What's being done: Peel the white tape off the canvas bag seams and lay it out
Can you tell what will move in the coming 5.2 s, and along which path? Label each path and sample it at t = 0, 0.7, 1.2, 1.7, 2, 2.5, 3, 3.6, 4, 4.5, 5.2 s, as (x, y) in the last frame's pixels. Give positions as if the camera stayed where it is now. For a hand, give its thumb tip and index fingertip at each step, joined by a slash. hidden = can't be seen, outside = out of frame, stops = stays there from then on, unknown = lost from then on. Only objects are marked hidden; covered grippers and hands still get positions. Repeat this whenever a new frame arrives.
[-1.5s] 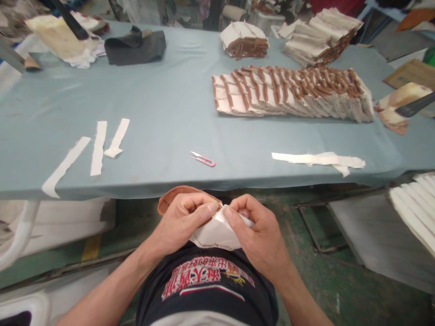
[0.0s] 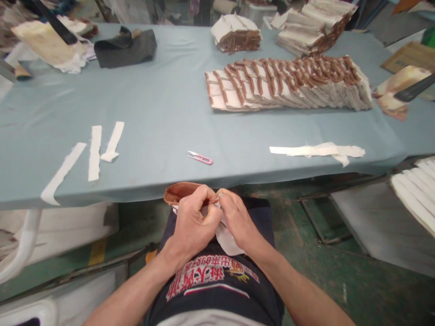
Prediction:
white canvas bag with brown lining: (207, 213) (229, 235) (214, 221) (213, 223) (218, 228) (221, 231) (216, 227) (230, 229) (237, 234) (235, 229) (216, 224)
white tape strip: (223, 226) (246, 252) (231, 249) (223, 255) (225, 262) (238, 263) (229, 256) (239, 262) (242, 257) (240, 250) (224, 263)
left hand: (210, 207)/(212, 211) (227, 217)/(230, 223) (205, 213)/(213, 221) (205, 216)/(220, 222) (210, 223)/(227, 223) (217, 226)/(222, 226) (217, 224)/(210, 229) (240, 216)/(215, 234) (243, 211)/(219, 231) (244, 205)/(220, 227) (224, 231)/(200, 239)
right hand: (218, 195)/(223, 208) (231, 214)/(227, 193) (221, 211)/(238, 218) (217, 216)/(232, 222) (223, 224)/(230, 230) (234, 229)/(238, 238) (228, 226)/(232, 234) (238, 225)/(247, 236) (242, 205)/(260, 226) (240, 211)/(251, 226) (227, 224)/(236, 240)

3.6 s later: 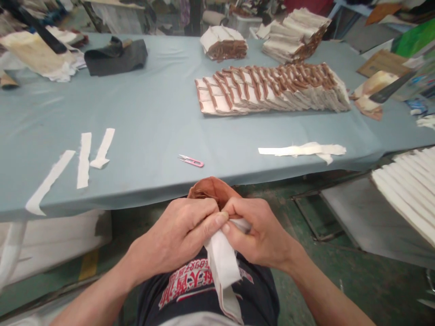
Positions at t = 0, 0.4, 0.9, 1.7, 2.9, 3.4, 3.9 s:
white canvas bag with brown lining: (216, 226) (222, 231) (221, 227) (203, 222) (48, 308) hidden hidden
white tape strip: (224, 257) (226, 252) (225, 246) (209, 259) (78, 282) hidden hidden
left hand: (224, 214)/(201, 233) (226, 208)/(206, 230) (227, 203)/(207, 226) (210, 229)/(187, 238) outside unknown
right hand: (225, 223)/(232, 232) (226, 203)/(244, 222) (226, 210)/(237, 223) (213, 222)/(222, 237) (122, 217)/(138, 208) unknown

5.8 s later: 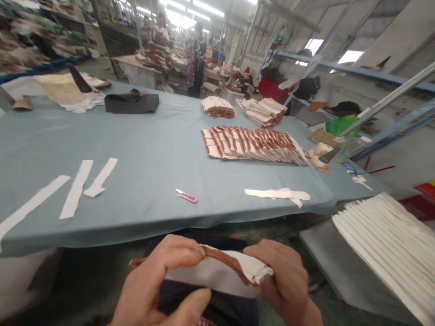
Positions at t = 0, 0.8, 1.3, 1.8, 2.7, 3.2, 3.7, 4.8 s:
white canvas bag with brown lining: (217, 270) (222, 265) (210, 268) (206, 275) (218, 276) (219, 276) (212, 277) (215, 281)
right hand: (259, 270)/(241, 261) (238, 256)/(232, 256) (218, 262)/(220, 263) (214, 266)/(214, 273) (218, 267)/(221, 276) (224, 266)/(222, 271) (215, 263)/(217, 271) (218, 261)/(218, 278)

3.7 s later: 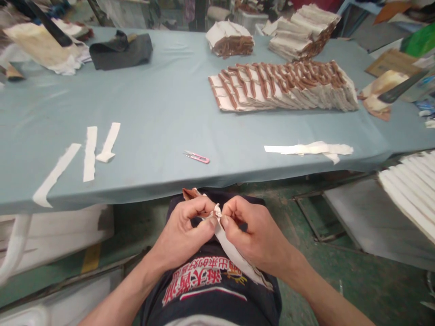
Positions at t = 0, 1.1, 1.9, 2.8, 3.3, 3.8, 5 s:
white canvas bag with brown lining: (223, 231) (226, 235) (222, 239) (219, 237) (203, 228) (165, 228) (196, 216)
pink thread snips: (198, 158) (198, 158) (198, 158) (198, 158) (198, 158) (198, 155) (216, 201)
left hand: (216, 218)/(214, 229) (219, 222)/(213, 234) (217, 221)/(211, 236) (213, 215)/(207, 226) (196, 205)/(190, 216) (162, 204)/(156, 214) (194, 188)/(200, 202)
right hand: (226, 219)/(228, 226) (229, 216)/(230, 232) (225, 222)/(228, 230) (219, 214)/(224, 221) (205, 175)/(210, 178) (198, 153)/(199, 157) (219, 197)/(219, 208)

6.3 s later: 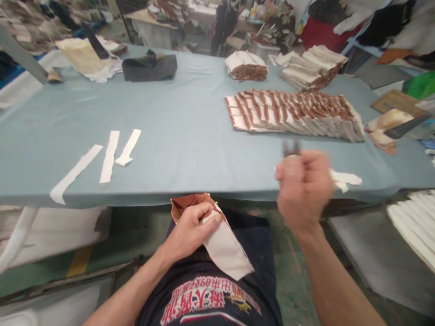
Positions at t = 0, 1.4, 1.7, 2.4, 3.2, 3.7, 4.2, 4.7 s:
white canvas bag with brown lining: (217, 235) (206, 235) (201, 240) (207, 248) (200, 228) (166, 222) (150, 222) (189, 224)
pink thread snips: (292, 154) (234, 160) stops
short folded white tape strip: (129, 148) (129, 148) (129, 148) (129, 148) (129, 148) (129, 148) (128, 150) (199, 184)
left hand: (222, 216)/(213, 228) (203, 220)/(200, 230) (204, 218)/(196, 230) (212, 232)/(202, 245) (207, 212)/(204, 227) (159, 221)/(168, 238) (132, 223)/(143, 231) (187, 189)/(198, 181)
right hand: (285, 169)/(275, 170) (204, 224)/(210, 228) (200, 230)/(206, 235) (209, 237)/(216, 242) (204, 230)/(210, 238) (152, 185)/(158, 180) (126, 163)/(130, 167) (207, 180)/(210, 187)

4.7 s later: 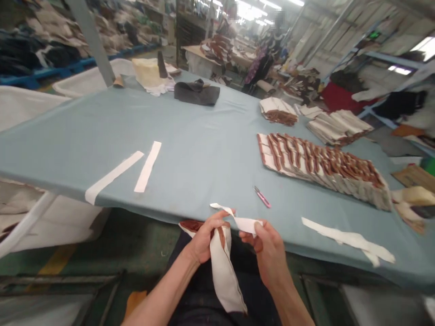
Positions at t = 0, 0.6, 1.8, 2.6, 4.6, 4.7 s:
white canvas bag with brown lining: (222, 264) (295, 319) outside outside outside outside
short folded white tape strip: (238, 220) (283, 286) (295, 289) (299, 290) (280, 284) (286, 293)
left hand: (226, 222)/(233, 214) (310, 274)/(292, 284) (304, 280)/(295, 270) (307, 275)/(299, 277) unknown
right hand: (253, 221)/(249, 227) (298, 271)/(286, 278) (321, 308)/(328, 301) (322, 298)/(319, 313) (286, 281)/(273, 291) (291, 289)/(279, 301)

